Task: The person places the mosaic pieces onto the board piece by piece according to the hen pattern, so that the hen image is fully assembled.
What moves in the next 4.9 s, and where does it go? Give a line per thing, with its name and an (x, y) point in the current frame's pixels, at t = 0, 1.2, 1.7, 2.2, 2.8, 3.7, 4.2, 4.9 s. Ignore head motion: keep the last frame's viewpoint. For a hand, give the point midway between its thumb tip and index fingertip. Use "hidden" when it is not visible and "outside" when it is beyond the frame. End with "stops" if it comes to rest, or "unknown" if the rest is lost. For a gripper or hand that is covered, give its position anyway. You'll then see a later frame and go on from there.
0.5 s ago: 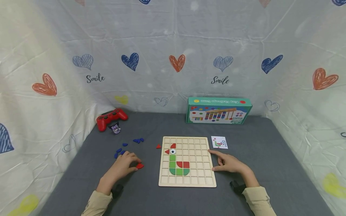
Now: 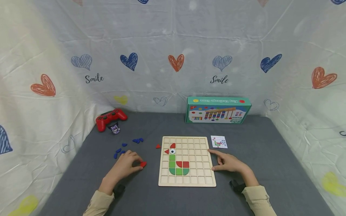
red quarter-circle mosaic piece: (143, 164) (163, 163) (172, 163) (179, 164) (188, 164) (192, 163) stops
left hand: (142, 166) (161, 165) (170, 165) (178, 166) (186, 167) (191, 166) stops

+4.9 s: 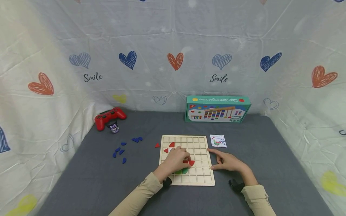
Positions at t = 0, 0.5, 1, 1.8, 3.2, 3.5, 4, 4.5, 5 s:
red triangle mosaic piece: (157, 146) (157, 146) (157, 146) (157, 146) (157, 148) (160, 149) (167, 155) (171, 163) (174, 170)
left hand: (190, 165) (181, 160) (168, 155) (156, 148) (155, 148) (158, 150) (165, 156) (170, 164) (173, 172)

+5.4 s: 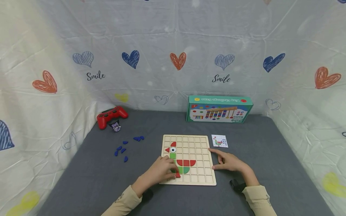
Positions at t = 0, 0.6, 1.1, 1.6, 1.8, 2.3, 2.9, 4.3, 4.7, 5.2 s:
left hand: (176, 176) (178, 180) (178, 180) (178, 180) (178, 180) (172, 176) (153, 168) (117, 156) (115, 154) (114, 155)

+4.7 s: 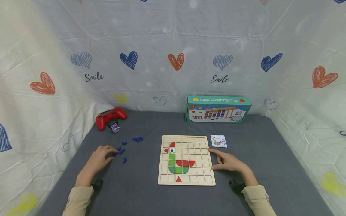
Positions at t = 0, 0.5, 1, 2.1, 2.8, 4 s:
small blue mosaic piece: (115, 154) (114, 155) (119, 155) (143, 154) (157, 153) (178, 155)
left hand: (114, 156) (113, 156) (118, 156) (143, 155) (157, 154) (178, 156)

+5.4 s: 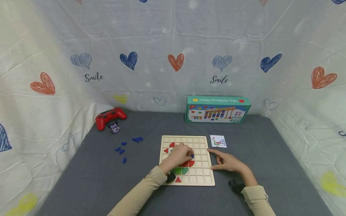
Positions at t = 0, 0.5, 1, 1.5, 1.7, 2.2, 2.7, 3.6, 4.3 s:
left hand: (192, 157) (191, 158) (187, 156) (176, 154) (171, 153) (159, 154) (144, 155) (124, 159) (124, 159)

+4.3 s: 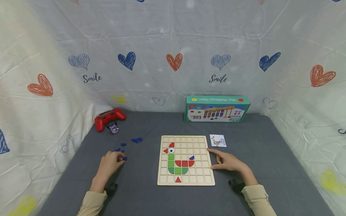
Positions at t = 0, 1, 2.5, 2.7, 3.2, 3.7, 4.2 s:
small blue mosaic piece: (125, 159) (143, 156) (179, 152) (183, 152) (191, 150) (196, 150) (198, 151)
left hand: (124, 160) (142, 157) (178, 153) (182, 153) (190, 152) (195, 150) (198, 152)

